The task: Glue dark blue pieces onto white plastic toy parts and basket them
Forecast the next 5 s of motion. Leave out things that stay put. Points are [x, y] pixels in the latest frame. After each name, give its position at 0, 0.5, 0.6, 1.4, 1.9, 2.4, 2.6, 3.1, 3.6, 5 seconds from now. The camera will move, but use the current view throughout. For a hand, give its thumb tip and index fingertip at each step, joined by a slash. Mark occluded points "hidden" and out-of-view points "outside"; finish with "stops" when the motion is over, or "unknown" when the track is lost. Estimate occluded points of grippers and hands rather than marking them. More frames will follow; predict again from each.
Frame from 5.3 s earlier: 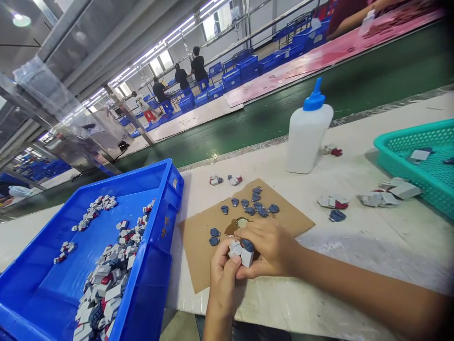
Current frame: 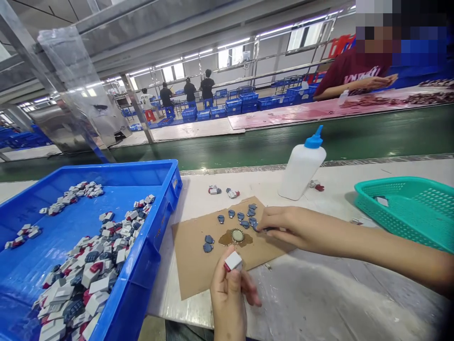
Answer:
white and red plastic toy part: [233, 262] [241, 261] [244, 260] [222, 253] [224, 256] [223, 257] [228, 260] [223, 257] [226, 259] [247, 284]
small dark blue plastic piece: [257, 228] [238, 229] [237, 231] [234, 231] [238, 241] [233, 249] [237, 253] [232, 253] [229, 251] [249, 271]
left hand: [232, 262]/[231, 247] [241, 263]/[229, 243] [243, 263]/[219, 241] [225, 252]/[218, 246] [231, 255]/[222, 250] [231, 256]/[223, 251] [236, 259]/[228, 255] [229, 255]/[219, 242] [223, 254]/[224, 251] [247, 280]/[235, 265]
right hand: [268, 231]/[257, 235] [245, 231]/[239, 233] [243, 231]/[242, 237] [238, 231]/[241, 238] [239, 241]/[240, 237] [236, 250]/[237, 249] [240, 255]/[241, 257] [235, 285]/[222, 250] [229, 278]/[230, 248] [242, 322]/[238, 270]

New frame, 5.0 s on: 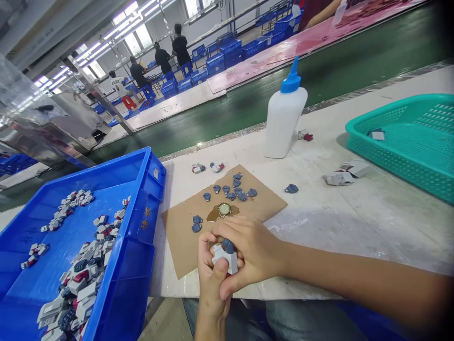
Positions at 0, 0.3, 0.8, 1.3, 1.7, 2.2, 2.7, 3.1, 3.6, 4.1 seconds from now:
white and red plastic toy part: [226, 259] [229, 263] [234, 268] [241, 275] [236, 271] [232, 266] [240, 269] [239, 268] [241, 278] [234, 275]
small dark blue plastic piece: [228, 245] [229, 248] [232, 253] [236, 259] [235, 256] [232, 251] [240, 254] [239, 255] [238, 263] [234, 259]
left hand: [222, 256]/[217, 242] [218, 260]/[221, 253] [216, 250]/[233, 252] [242, 275]/[230, 258] [227, 261]/[232, 257] [224, 258]/[233, 256] [252, 295]/[245, 227] [236, 269]/[253, 238] [255, 280]/[244, 245] unknown
right hand: [217, 297]/[219, 245] [222, 296]/[229, 251] [223, 288]/[234, 252] [229, 311]/[227, 264] [223, 288]/[239, 258] [220, 286]/[239, 256] [229, 290]/[237, 260] [228, 278]/[234, 258] [263, 332]/[227, 264] [238, 286]/[230, 262]

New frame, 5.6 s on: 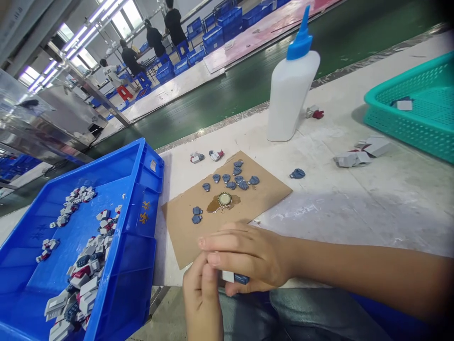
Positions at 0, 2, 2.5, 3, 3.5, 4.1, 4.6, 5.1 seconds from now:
left hand: [210, 255]/[226, 260] [72, 305]/[66, 279] [59, 238]/[57, 237] [79, 240]/[80, 236] [67, 240]/[77, 239] [67, 244]/[77, 244] stops

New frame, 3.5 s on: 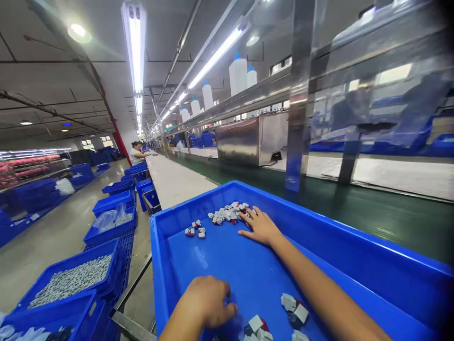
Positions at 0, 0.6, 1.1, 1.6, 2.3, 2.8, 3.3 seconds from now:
left hand: [238, 304]/[231, 295] [229, 302]/[224, 298] [225, 297]/[223, 295] [223, 296]/[221, 296] [225, 295]/[222, 294] [224, 293]/[222, 293] [220, 295]/[218, 292]
right hand: [240, 232]/[241, 214] [239, 228]/[238, 219] [243, 227]/[244, 221] [245, 223]/[245, 216] [236, 225]/[237, 216] stops

